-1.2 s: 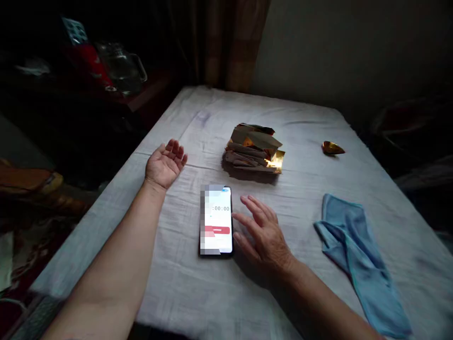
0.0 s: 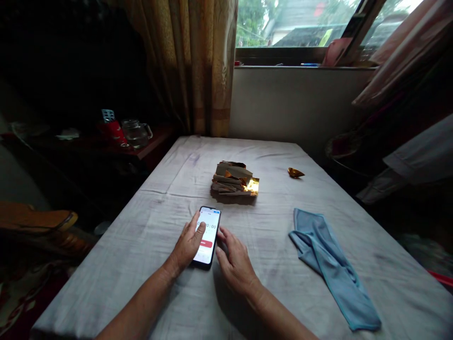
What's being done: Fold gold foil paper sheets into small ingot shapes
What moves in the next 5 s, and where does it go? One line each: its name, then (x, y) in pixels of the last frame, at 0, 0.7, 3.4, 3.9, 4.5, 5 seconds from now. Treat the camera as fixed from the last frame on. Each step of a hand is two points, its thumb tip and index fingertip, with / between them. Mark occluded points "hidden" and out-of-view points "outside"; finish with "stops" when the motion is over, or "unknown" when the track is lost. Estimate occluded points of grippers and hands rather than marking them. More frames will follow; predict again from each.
black smartphone: (206, 236) (206, 231) hidden (60, 206) stops
light blue cloth: (327, 260) (327, 260) (304, 235) (216, 227) (150, 218) (133, 218)
left hand: (204, 222)/(202, 214) (202, 217)/(218, 225) unknown
right hand: (220, 250)/(217, 228) (221, 235)/(219, 222) (309, 237)/(300, 229) (249, 219)/(245, 215) (267, 208)/(260, 211) (244, 181)/(241, 178)

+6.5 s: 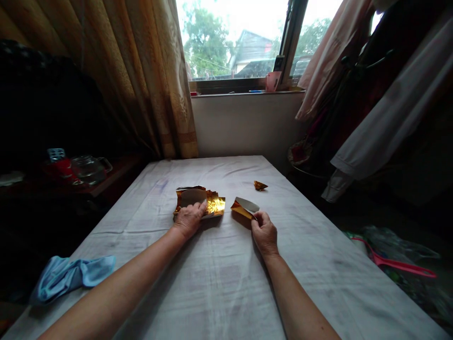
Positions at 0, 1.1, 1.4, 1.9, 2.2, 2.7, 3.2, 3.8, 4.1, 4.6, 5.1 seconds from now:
stack of gold foil paper: (199, 202) (152, 223) stops
gold foil sheet with pale back: (245, 209) (209, 251) (205, 263) (204, 263) (204, 258) (201, 259) (201, 260) (203, 265) (201, 268) stops
left hand: (202, 219)/(205, 206) (170, 255)/(173, 233) (204, 281)/(201, 267) (197, 275)/(204, 260) (212, 299)/(211, 266) (209, 295)/(208, 267) (205, 291)/(205, 268) (195, 277)/(198, 261) (189, 262)/(189, 247) (188, 260)/(187, 261) (189, 260)/(190, 255)
right hand: (254, 219)/(252, 217) (226, 266)/(219, 265) (219, 271)/(217, 274) (212, 252)/(213, 255) (215, 249)/(214, 246) (217, 250)/(216, 244) (215, 248)/(212, 239) (214, 252)/(211, 244) (213, 256)/(213, 254) stops

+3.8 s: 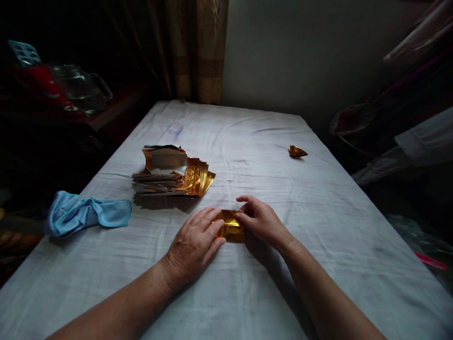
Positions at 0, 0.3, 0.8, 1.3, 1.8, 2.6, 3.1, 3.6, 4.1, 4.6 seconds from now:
left hand: (220, 236)/(223, 221) (213, 221)/(212, 206) (211, 218)/(209, 218) (210, 217)/(211, 213) (218, 228)/(212, 223) (220, 237)/(215, 224) (211, 238)/(215, 222) (207, 238)/(207, 231) (220, 272)/(226, 244) (213, 241)/(213, 241)
right hand: (238, 214)/(235, 205) (240, 219)/(238, 216) (240, 218)/(238, 216) (240, 217)/(236, 218) (240, 218)/(238, 219) (224, 240)/(232, 240) (239, 240)/(241, 240) (229, 274)/(224, 240) (234, 275)/(229, 240) (239, 253)/(235, 243)

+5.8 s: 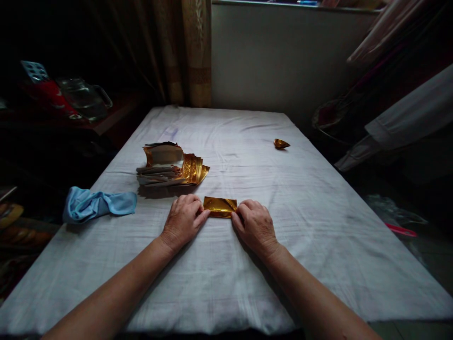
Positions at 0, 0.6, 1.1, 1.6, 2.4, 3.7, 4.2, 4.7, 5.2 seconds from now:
gold foil sheet with pale back: (220, 208) (219, 209) (219, 209) (219, 208) (220, 208) (220, 208) (220, 213) (221, 222) (219, 217)
left hand: (207, 211)/(201, 216) (208, 211)/(201, 217) (200, 211)/(202, 209) (221, 239)/(225, 218) (204, 237)/(209, 218) (200, 234)/(207, 218) (195, 229)/(201, 218) (202, 224)/(207, 217) (208, 210)/(206, 215)
right hand: (233, 213)/(237, 216) (235, 212)/(236, 212) (234, 212)/(234, 214) (230, 218)/(227, 211) (230, 235)/(233, 213) (234, 215)/(233, 206) (240, 219)/(232, 215) (241, 221)/(235, 219) (233, 212)/(232, 196)

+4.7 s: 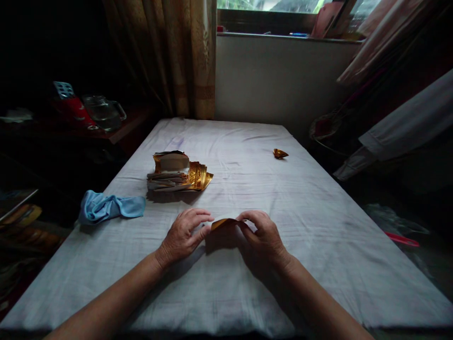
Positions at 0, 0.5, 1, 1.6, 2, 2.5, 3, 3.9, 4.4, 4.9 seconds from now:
gold foil sheet with pale back: (225, 225) (223, 219) (215, 221) (217, 218) (216, 219) (216, 218) (216, 215) (217, 208) (217, 219) (218, 221)
left hand: (207, 226)/(212, 220) (213, 213)/(211, 218) (202, 215)/(200, 210) (201, 222)/(210, 214) (208, 241)/(210, 214) (207, 235)/(210, 220) (208, 230)/(210, 219) (200, 213)/(202, 203) (206, 221)/(208, 214) (220, 226)/(217, 216)
right hand: (244, 224)/(238, 222) (236, 215)/(235, 201) (234, 212)/(228, 206) (237, 216)/(229, 210) (229, 235)/(226, 219) (227, 240)/(226, 219) (230, 232)/(224, 221) (232, 216)/(228, 216) (228, 207)/(225, 199) (233, 212)/(231, 208)

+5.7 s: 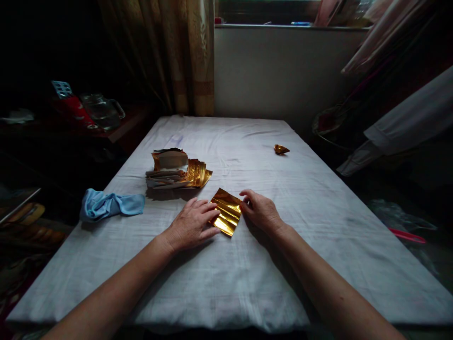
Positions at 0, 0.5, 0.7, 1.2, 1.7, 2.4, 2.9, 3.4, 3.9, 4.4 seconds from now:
gold foil sheet with pale back: (226, 212) (226, 212) (225, 212) (224, 199) (214, 198) (206, 195) (207, 195) (214, 199) (211, 204) (212, 205)
left hand: (219, 230)/(220, 215) (220, 230)/(222, 213) (218, 224)/(221, 216) (205, 206)/(208, 204) (201, 194)/(202, 195) (198, 196)/(193, 193) (198, 199)/(191, 188) (201, 206)/(190, 186) (199, 209)/(199, 191) (206, 220)/(208, 206)
right hand: (242, 204)/(238, 196) (243, 204)/(239, 196) (242, 203)/(238, 197) (243, 197)/(239, 195) (239, 192)/(235, 194) (237, 198)/(234, 196) (227, 207)/(225, 194) (234, 198)/(236, 182) (227, 205)/(222, 191) (226, 204)/(222, 191)

